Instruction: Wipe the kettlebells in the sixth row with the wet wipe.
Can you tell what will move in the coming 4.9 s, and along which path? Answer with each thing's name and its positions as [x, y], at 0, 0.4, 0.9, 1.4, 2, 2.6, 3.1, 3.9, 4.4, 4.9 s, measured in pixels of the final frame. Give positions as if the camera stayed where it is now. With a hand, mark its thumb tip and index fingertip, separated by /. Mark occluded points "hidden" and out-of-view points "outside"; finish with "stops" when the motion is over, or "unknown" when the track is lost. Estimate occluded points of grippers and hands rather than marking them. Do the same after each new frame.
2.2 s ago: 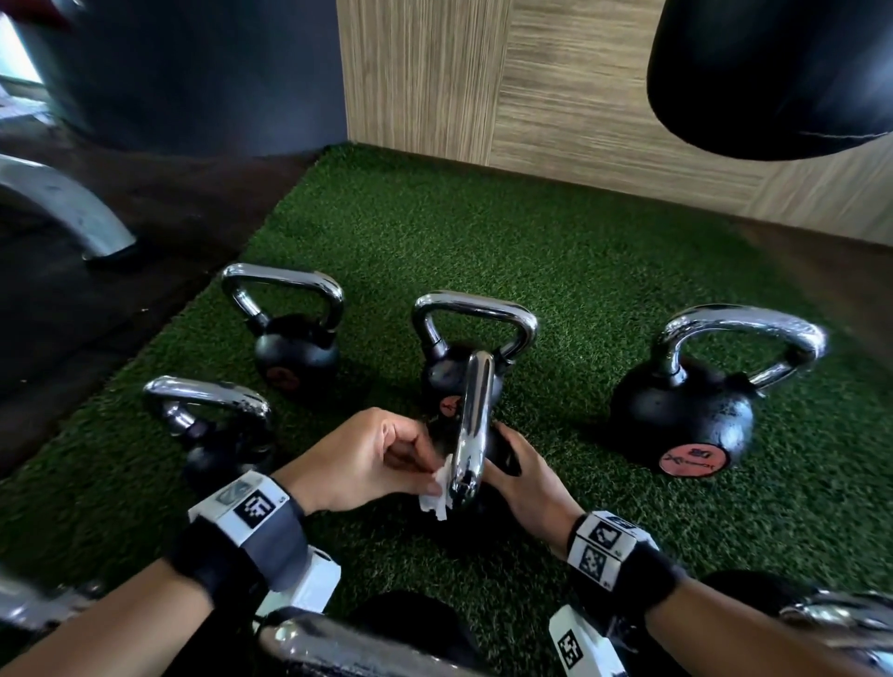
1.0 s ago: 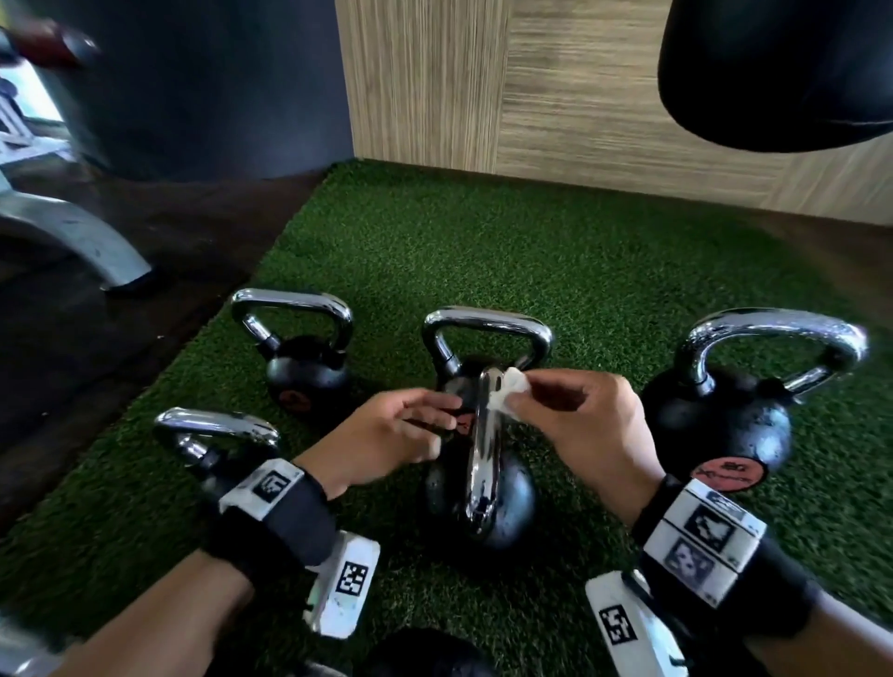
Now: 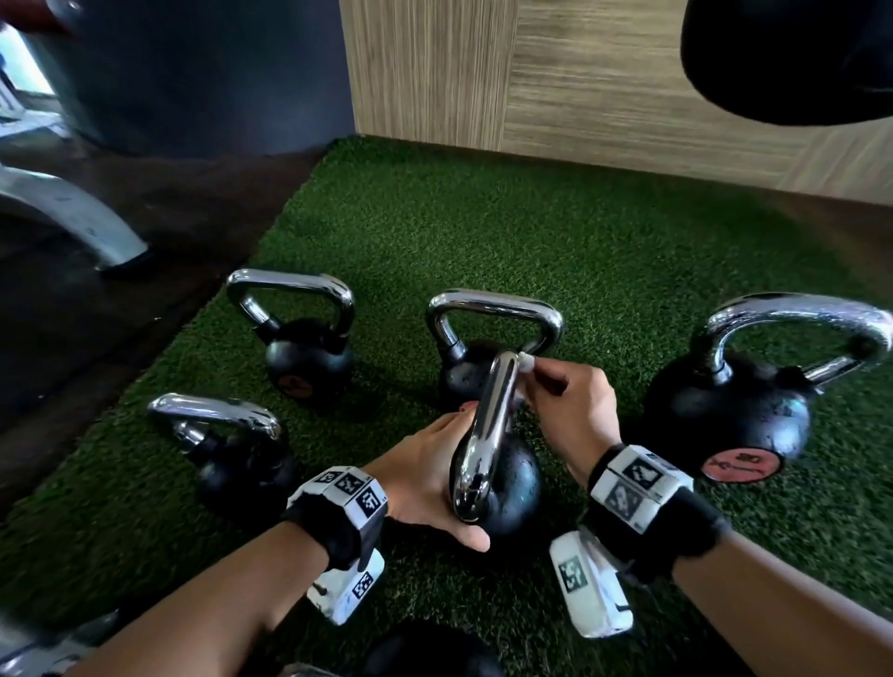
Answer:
white wet wipe: [525, 364] [515, 372] [475, 483] [488, 489] [484, 497] [508, 425] [510, 405] hidden hidden hidden
black kettlebell with chrome handle: [491, 461] [492, 451] [488, 450] [489, 461] [490, 465] [486, 466] [488, 465] [487, 470] [491, 459] [467, 498]
left hand: [488, 546]/[497, 418] [484, 532]/[499, 413] [474, 525]/[496, 439] [478, 540]/[508, 432] [471, 541]/[502, 428] [481, 543]/[523, 416] [471, 543]/[495, 419] [477, 560]/[500, 423] [488, 504]/[492, 419] [412, 438]/[504, 390]
right hand: [521, 371]/[516, 366] [531, 387]/[520, 354] [471, 502]/[488, 472] [484, 487]/[481, 470] [475, 492]/[459, 478] [488, 442]/[490, 419] [484, 418]/[522, 410] [510, 394]/[522, 393] [513, 393]/[493, 356] [562, 463]/[578, 467]

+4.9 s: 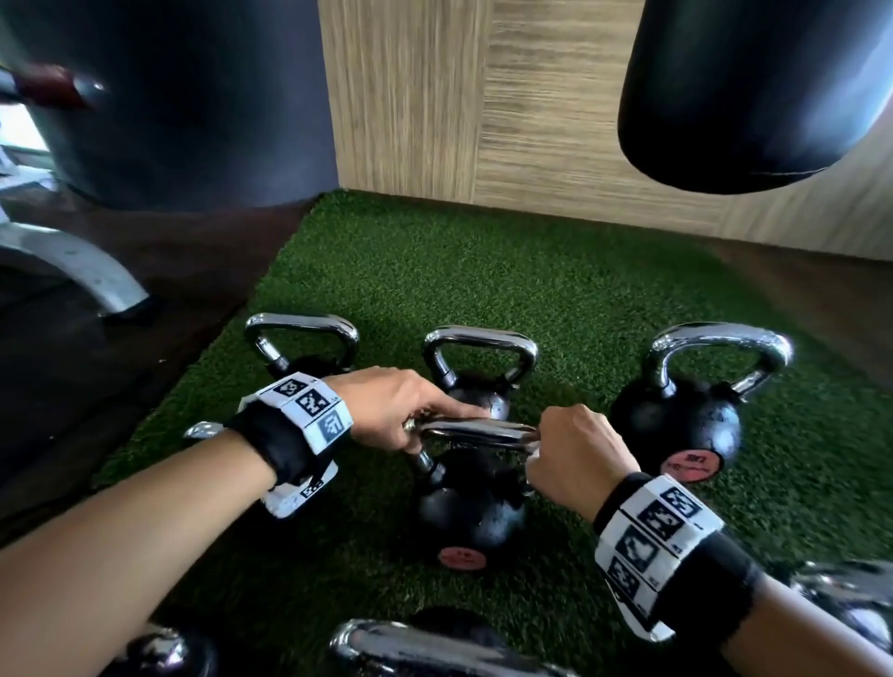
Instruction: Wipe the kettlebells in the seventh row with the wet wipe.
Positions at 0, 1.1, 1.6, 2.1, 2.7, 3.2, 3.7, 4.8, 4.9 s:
white wet wipe: hidden [518, 647] [479, 670] outside outside outside outside outside outside
black kettlebell with chrome handle: [470, 489] [463, 508] stops
left hand: [421, 445]/[494, 401] [327, 585]/[377, 570] outside/[353, 633] outside/[385, 623] outside/[414, 620] outside/[408, 632] outside/[406, 632] [316, 603]/[339, 591] [335, 667]/[391, 633]
right hand: [543, 458]/[555, 458] [519, 649]/[491, 610] [471, 655]/[467, 625] outside/[480, 655] outside/[508, 646] outside outside outside outside

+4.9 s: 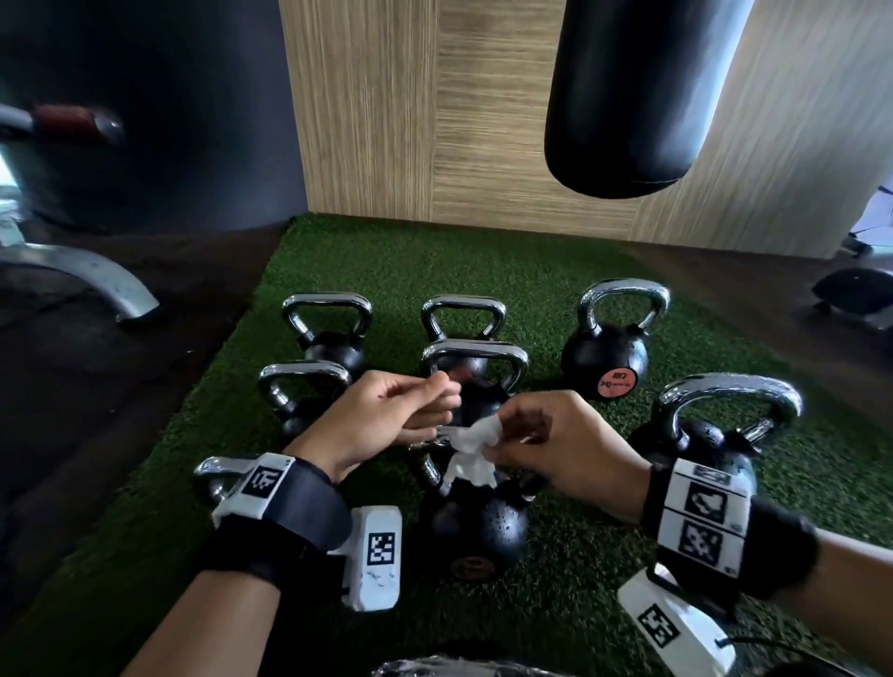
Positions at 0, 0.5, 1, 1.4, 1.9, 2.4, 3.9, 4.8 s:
white wet wipe: [470, 454] [472, 423] [498, 440] [464, 439] [405, 451] [414, 483] hidden [471, 456]
left hand: [445, 380]/[459, 392] [470, 414]/[474, 390] [495, 436]/[502, 428] [452, 432]/[468, 439] [408, 461]/[412, 436] [425, 486]/[427, 478] [473, 422]/[480, 409] [465, 457]/[467, 447]
right hand: [482, 458]/[488, 441] [486, 412]/[501, 391] [505, 501]/[516, 477] [504, 493]/[516, 470] [504, 491]/[518, 456] [505, 502]/[512, 483] [472, 499]/[483, 487] [474, 501]/[481, 484]

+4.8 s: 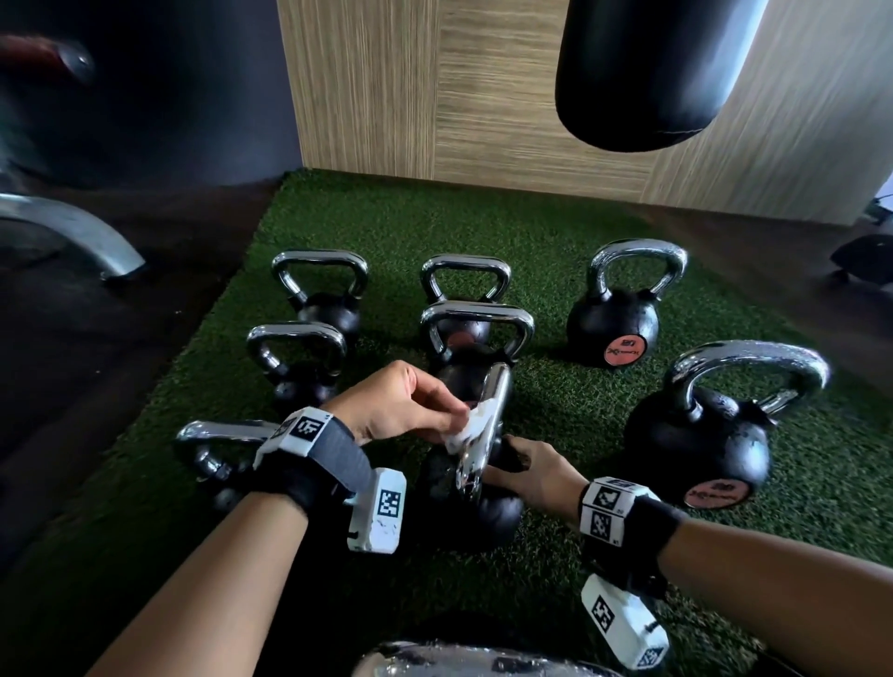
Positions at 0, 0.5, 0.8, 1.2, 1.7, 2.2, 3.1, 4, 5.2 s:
white wet wipe: [472, 426] [445, 490] [439, 501] [445, 385] [478, 367] [514, 416] [506, 374] [480, 437] [481, 479]
left hand: [465, 427]/[467, 417] [443, 500]/[443, 486] [443, 507]/[446, 494] [437, 387]/[442, 370] [469, 363]/[472, 371] [477, 545]/[485, 423] [483, 533]/[486, 434] [476, 514]/[487, 454] [470, 538]/[484, 442]
right hand: [473, 472]/[480, 454] [473, 472]/[483, 453] [473, 469]/[491, 449] [465, 402]/[464, 349] [477, 384]/[478, 351] [506, 421]/[508, 419] [516, 390]/[511, 367] [477, 458]/[491, 442] [477, 484]/[461, 481]

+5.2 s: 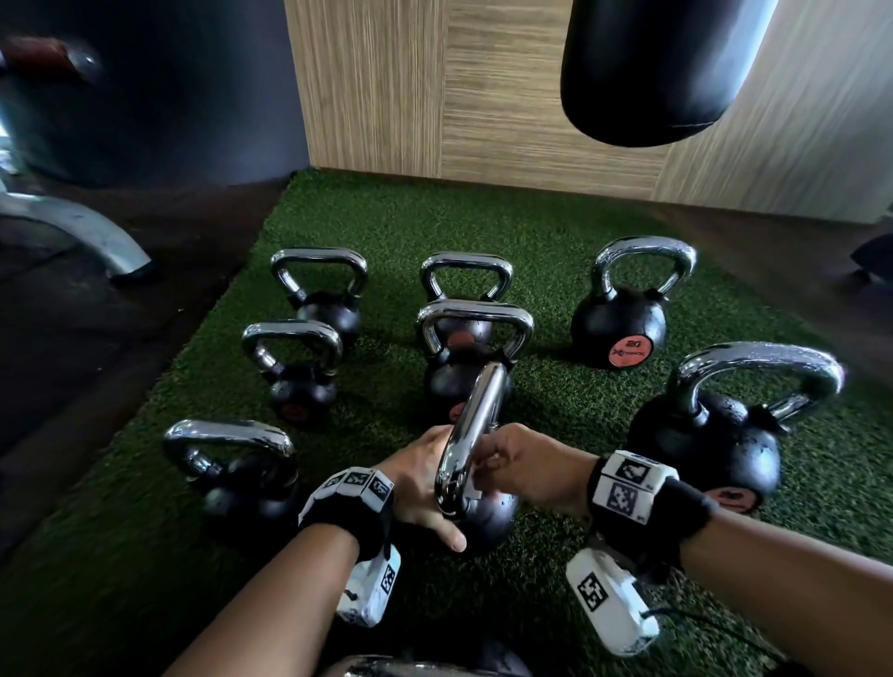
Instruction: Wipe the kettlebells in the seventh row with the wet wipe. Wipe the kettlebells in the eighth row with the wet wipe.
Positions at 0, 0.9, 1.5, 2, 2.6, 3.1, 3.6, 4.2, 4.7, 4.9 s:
white wet wipe: [473, 483] [471, 422] [470, 388] [508, 413] [524, 424] [543, 429] [592, 579] outside outside outside
left hand: [462, 542]/[480, 444] [463, 541]/[471, 431] [464, 543]/[472, 433] [468, 521]/[454, 388] [405, 454]/[480, 398] [398, 409]/[456, 370] [261, 643]/[344, 592] outside outside outside
right hand: [469, 488]/[452, 484] [475, 415]/[494, 407] [493, 397]/[499, 399] [507, 416]/[517, 406] [532, 412]/[533, 410] [545, 423]/[535, 397] [549, 563]/[556, 560] outside outside outside

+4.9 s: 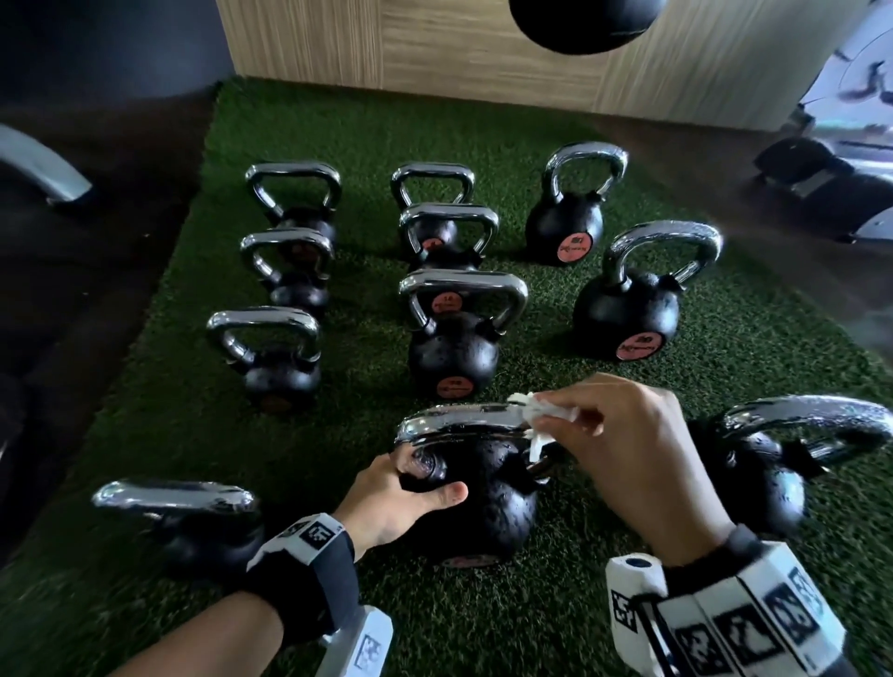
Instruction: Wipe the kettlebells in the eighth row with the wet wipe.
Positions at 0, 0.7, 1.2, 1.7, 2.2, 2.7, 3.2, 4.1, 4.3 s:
white wet wipe: [539, 419] [587, 450] [583, 453] [536, 425] [516, 415] [481, 416] [392, 437] [394, 444] [422, 412]
left hand: [466, 493]/[434, 474] [469, 493]/[448, 473] [404, 528]/[414, 481] [537, 376]/[550, 386] [513, 414]/[514, 380] [469, 421]/[473, 392] [385, 442]/[390, 415] [406, 458]/[407, 454] [428, 414]/[430, 417]
right hand: [534, 428]/[531, 401] [585, 455]/[582, 430] [586, 461]/[584, 439] [546, 439]/[585, 390] [542, 480]/[574, 420] [510, 480]/[531, 466] [512, 480]/[527, 471] [531, 524]/[549, 501] [563, 558]/[535, 533]

